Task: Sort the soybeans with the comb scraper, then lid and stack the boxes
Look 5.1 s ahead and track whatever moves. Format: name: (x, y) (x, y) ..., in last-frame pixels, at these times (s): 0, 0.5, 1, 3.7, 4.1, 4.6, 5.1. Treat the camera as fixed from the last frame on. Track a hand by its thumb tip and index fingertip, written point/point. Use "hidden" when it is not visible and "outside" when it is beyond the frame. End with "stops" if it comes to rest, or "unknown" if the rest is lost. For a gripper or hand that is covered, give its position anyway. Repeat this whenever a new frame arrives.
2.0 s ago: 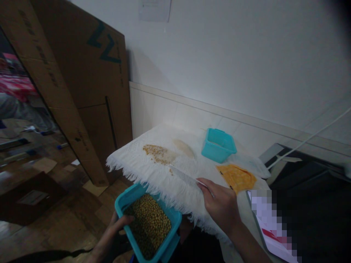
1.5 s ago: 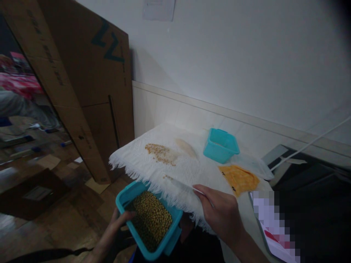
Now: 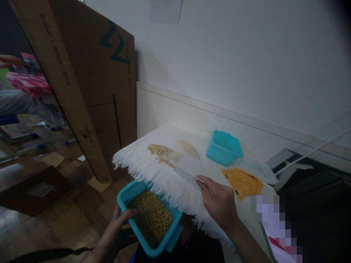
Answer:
white comb scraper: (189, 177) (190, 175) (189, 180) (185, 174) (185, 175) (180, 177) (171, 193)
teal box filled with soybeans: (150, 218) (151, 218) (151, 218) (148, 214) (148, 214) (147, 213) (144, 210)
right hand: (201, 180)/(194, 180) (204, 179)/(196, 180) (203, 182)/(194, 183) (196, 178)/(190, 179) (198, 178)/(191, 179) (194, 180)/(186, 181) (190, 193)/(180, 196)

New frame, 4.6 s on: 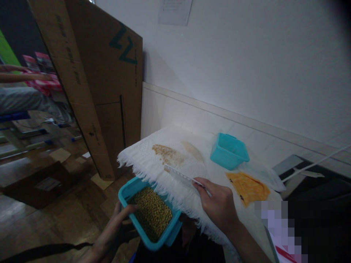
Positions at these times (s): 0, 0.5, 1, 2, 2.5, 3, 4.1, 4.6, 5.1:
white comb scraper: (185, 178) (176, 194) (185, 168) (181, 169) (185, 174) (184, 178) (178, 180) (182, 169) (175, 167)
teal box filled with soybeans: (150, 213) (148, 209) (147, 211) (148, 211) (147, 211) (148, 211) (146, 207) (146, 208) (142, 204)
left hand: (140, 201)/(134, 197) (140, 199)/(131, 196) (138, 199)/(132, 196) (138, 198)/(131, 196) (137, 199)/(131, 197) (138, 199)/(132, 196) (135, 197)/(128, 195) (136, 198)/(129, 195) (133, 195)/(127, 194)
right hand: (199, 182)/(190, 182) (196, 196)/(186, 197) (197, 172)/(190, 173) (193, 175)/(187, 173) (197, 177)/(191, 178) (196, 179)/(190, 181) (190, 178)/(182, 182) (193, 173)/(188, 172) (186, 171)/(180, 170)

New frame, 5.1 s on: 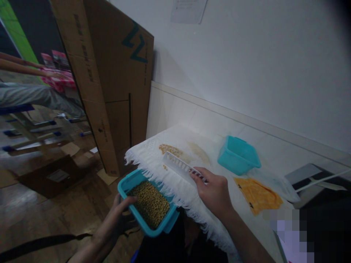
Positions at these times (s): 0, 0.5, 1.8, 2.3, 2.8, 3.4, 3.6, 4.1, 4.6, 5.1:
white comb scraper: (183, 168) (185, 174) (184, 162) (177, 163) (176, 164) (167, 185) (181, 172) (193, 167) (198, 156) (196, 161)
right hand: (194, 173)/(188, 171) (199, 179)/(192, 178) (194, 166)/(189, 164) (189, 167)/(182, 166) (185, 171)/(180, 169) (187, 190)/(176, 189) (190, 177)/(186, 175) (200, 165)/(200, 165) (203, 157)/(203, 156) (203, 162)/(201, 161)

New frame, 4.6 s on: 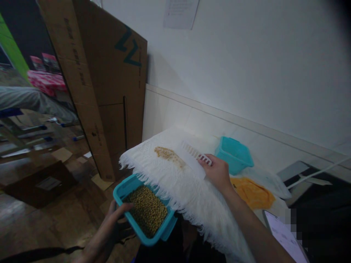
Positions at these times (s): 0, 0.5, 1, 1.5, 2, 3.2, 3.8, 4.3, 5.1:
white comb scraper: (194, 158) (191, 163) (191, 165) (189, 168) (188, 168) (180, 170) (175, 174) (199, 184) (177, 182)
right hand: (198, 158)/(198, 157) (198, 164)/(197, 163) (199, 168)/(196, 167) (200, 171)/(196, 169) (197, 172)/(193, 168) (191, 173)/(187, 171) (184, 173)/(181, 172) (210, 190)/(207, 186) (188, 193)/(179, 189)

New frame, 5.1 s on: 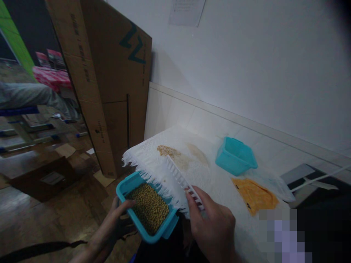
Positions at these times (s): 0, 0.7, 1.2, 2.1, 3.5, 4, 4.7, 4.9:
white comb scraper: (180, 181) (192, 182) (194, 189) (186, 197) (194, 157) (204, 156) (207, 150) (206, 151)
right hand: (192, 192)/(182, 188) (200, 187)/(196, 185) (201, 192)/(197, 189) (199, 210)/(190, 201) (200, 156)/(200, 156) (210, 155)/(211, 156) (212, 150)/(210, 149) (212, 150)/(210, 149)

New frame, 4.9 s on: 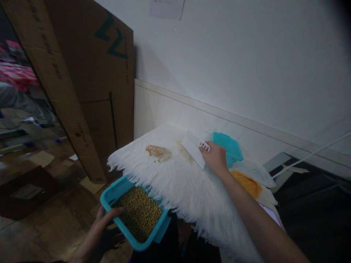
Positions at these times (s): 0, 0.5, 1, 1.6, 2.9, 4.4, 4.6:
white comb scraper: (195, 148) (188, 149) (184, 154) (192, 152) (180, 157) (174, 153) (177, 157)
right hand: (201, 147)/(199, 146) (195, 148)/(192, 147) (189, 155)/(186, 153) (196, 151)/(196, 151) (184, 156)/(185, 156) (182, 156)/(178, 155) (183, 161)/(179, 160)

